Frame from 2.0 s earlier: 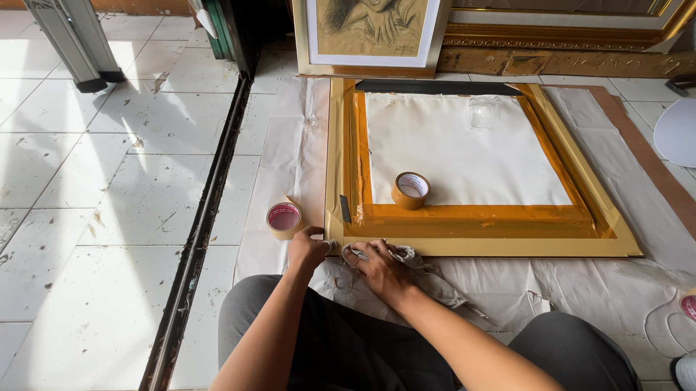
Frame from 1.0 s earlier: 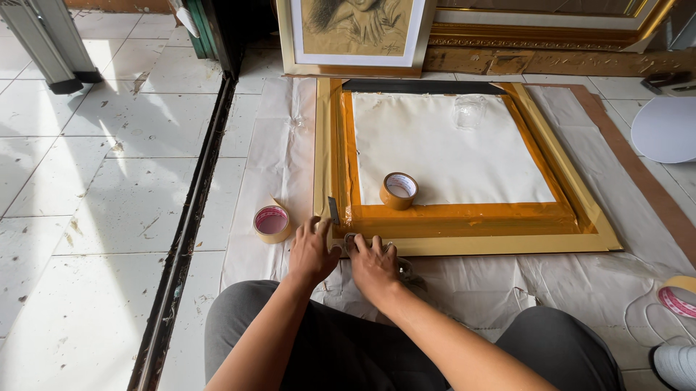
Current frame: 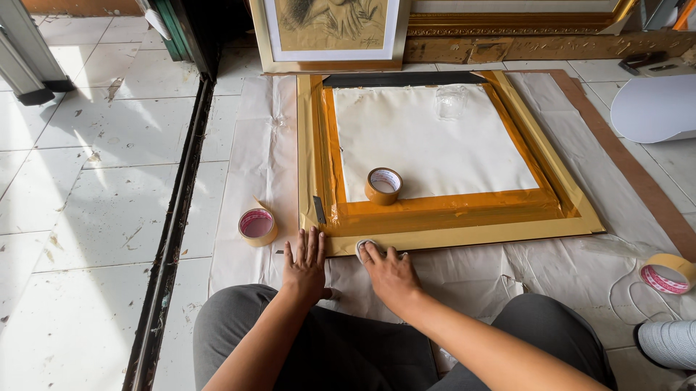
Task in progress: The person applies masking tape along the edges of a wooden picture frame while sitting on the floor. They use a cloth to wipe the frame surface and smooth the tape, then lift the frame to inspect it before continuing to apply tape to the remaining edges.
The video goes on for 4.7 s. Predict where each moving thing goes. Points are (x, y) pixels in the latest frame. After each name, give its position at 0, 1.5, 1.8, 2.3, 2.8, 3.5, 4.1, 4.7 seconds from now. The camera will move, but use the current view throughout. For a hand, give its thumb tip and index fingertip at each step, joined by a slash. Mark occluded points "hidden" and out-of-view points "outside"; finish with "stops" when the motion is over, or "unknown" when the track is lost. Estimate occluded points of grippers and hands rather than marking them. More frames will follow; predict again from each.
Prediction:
grey-white cloth rag: (365, 248) (555, 265) (551, 255) (512, 263) (388, 245) (317, 259) (315, 258) (389, 254)
left hand: (333, 298)/(321, 236) (503, 280)/(537, 229) (504, 282)/(537, 229) (487, 275)/(508, 235) (309, 273)/(314, 251) (298, 258)/(301, 252) (299, 260)/(299, 255) (307, 260)/(302, 254)
right hand: (379, 269)/(364, 248) (565, 262)/(579, 232) (575, 258)/(553, 223) (530, 252)/(531, 229) (382, 263)/(372, 245) (329, 277)/(307, 264) (330, 271)/(309, 258) (329, 262)/(324, 254)

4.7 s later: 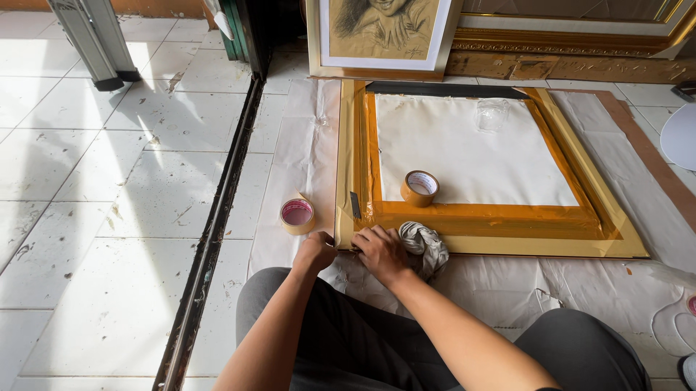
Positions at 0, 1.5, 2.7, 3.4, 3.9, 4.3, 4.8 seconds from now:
grey-white cloth rag: (425, 248) (425, 248) (425, 248) (417, 259) (361, 237) (367, 246) (364, 246)
left hand: (338, 250)/(333, 245) (346, 239)/(331, 238) (375, 20)/outside (329, 208)/(323, 224) (336, 247)/(332, 233) (331, 251)/(335, 236) (325, 249)/(338, 238)
right hand: (361, 252)/(357, 244) (367, 269)/(364, 255) (447, 5)/(439, 26) (402, 261)/(419, 228) (372, 262)/(354, 245) (379, 265)/(358, 251) (379, 258)/(355, 248)

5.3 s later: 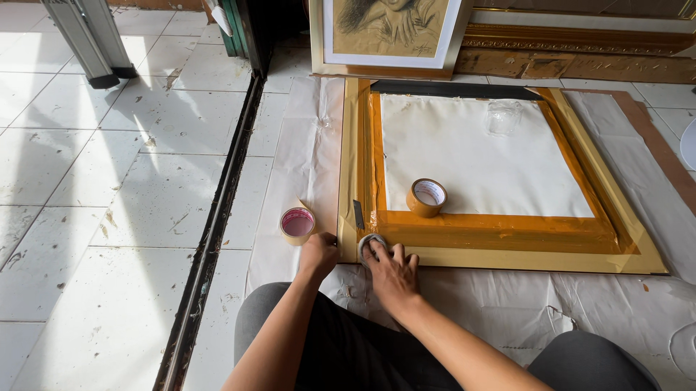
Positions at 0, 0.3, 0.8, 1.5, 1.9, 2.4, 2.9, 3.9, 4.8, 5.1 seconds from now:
grey-white cloth rag: (372, 247) (389, 240) (451, 251) (636, 274) (575, 257) (428, 278) (427, 265) (446, 265) stops
brown packing tape roll: (426, 197) (426, 197) (426, 197) (426, 197) (426, 197) (399, 218) (339, 218) (237, 270) stops
small metal cutter blade: (359, 214) (359, 214) (359, 214) (359, 214) (359, 214) (359, 214) (359, 214) (330, 241) (314, 261) (314, 261)
left hand: (336, 249)/(342, 240) (363, 260)/(375, 243) (410, 293)/(421, 250) (594, 308)/(626, 264) (523, 230)/(522, 205) (396, 228)/(394, 210) (339, 244)/(340, 239) (285, 255)/(284, 248) (381, 277)/(374, 236) (381, 281)/(366, 231)
right hand: (380, 269)/(367, 251) (388, 268)/(381, 253) (441, 269)/(445, 246) (625, 289)/(640, 268) (569, 267)/(569, 247) (427, 247)/(420, 214) (412, 247)/(416, 229) (331, 243)/(334, 237) (377, 240)/(388, 213) (390, 265)/(390, 234)

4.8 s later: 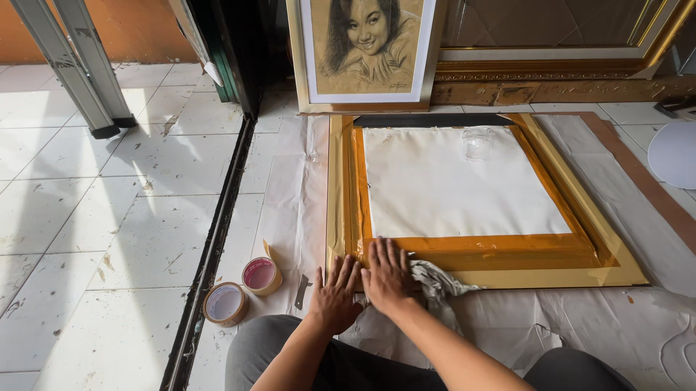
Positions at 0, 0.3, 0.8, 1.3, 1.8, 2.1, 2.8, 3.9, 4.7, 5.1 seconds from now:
taped wooden picture frame: (459, 189) (459, 189) (459, 189) (459, 189) (455, 184) (455, 160) (504, 135) outside (471, 102) (508, 126)
left hand: (368, 303)/(359, 263) (368, 307)/(351, 258) (415, 264)/(406, 250) (362, 186)/(334, 187) (342, 157)/(324, 173) (334, 128)/(318, 146) (291, 13)/(283, 36) (104, 1)/(162, 97) outside outside
right hand: (362, 267)/(371, 239) (374, 290)/(373, 260) (446, 261)/(450, 243) (514, 195)/(528, 182) (542, 165)/(578, 180) (564, 145)/(596, 158) outside unknown

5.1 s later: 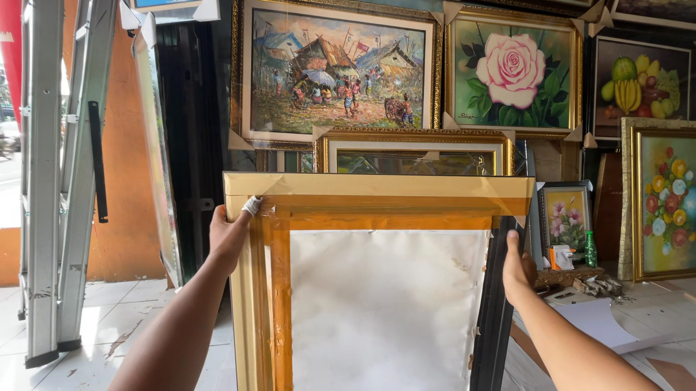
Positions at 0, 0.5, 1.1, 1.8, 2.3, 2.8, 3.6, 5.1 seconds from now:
taped wooden picture frame: (381, 337) (378, 336) (361, 278) (370, 322) (382, 349) (378, 344) (383, 370) (370, 390)
left hand: (252, 205)/(240, 211) (241, 292)/(243, 300) (319, 153)/(307, 154) (383, 204)/(360, 203) (233, 229)/(208, 227) (247, 294)/(238, 307) (259, 384)/outside outside
right hand: (513, 228)/(517, 251) (342, 198)/(358, 171) (477, 186)/(494, 199) (507, 259)/(509, 279) (520, 265)/(521, 287) (517, 289)/(517, 302) (487, 350)/(498, 382) outside

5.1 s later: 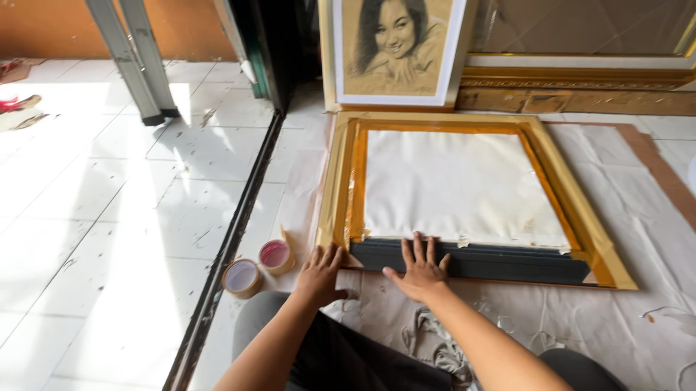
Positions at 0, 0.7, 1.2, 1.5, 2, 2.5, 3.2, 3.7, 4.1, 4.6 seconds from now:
brown packing tape roll: (242, 279) (242, 279) (251, 283) (363, 230) (463, 251) (429, 275) (426, 269) (422, 268) (409, 265) (407, 266)
masking tape roll with pink core: (276, 256) (286, 247) (220, 286) (332, 260) (397, 286) (404, 320) stops
left hand: (346, 296)/(343, 247) (297, 271)/(295, 259) (234, 299)/(233, 294) (339, 286)/(334, 281) (401, 314)/(396, 311) (409, 276)/(401, 262) (411, 293)/(427, 278) (408, 291)/(421, 280) (400, 291)/(408, 283) (399, 295)/(406, 286)
right hand: (385, 267)/(403, 242) (318, 258)/(317, 246) (262, 286)/(248, 287) (357, 241)/(360, 236) (459, 259)/(461, 263) (448, 248)/(435, 262) (430, 256)/(428, 247) (425, 269)/(426, 250) (420, 283)/(428, 263) (421, 284)/(435, 274)

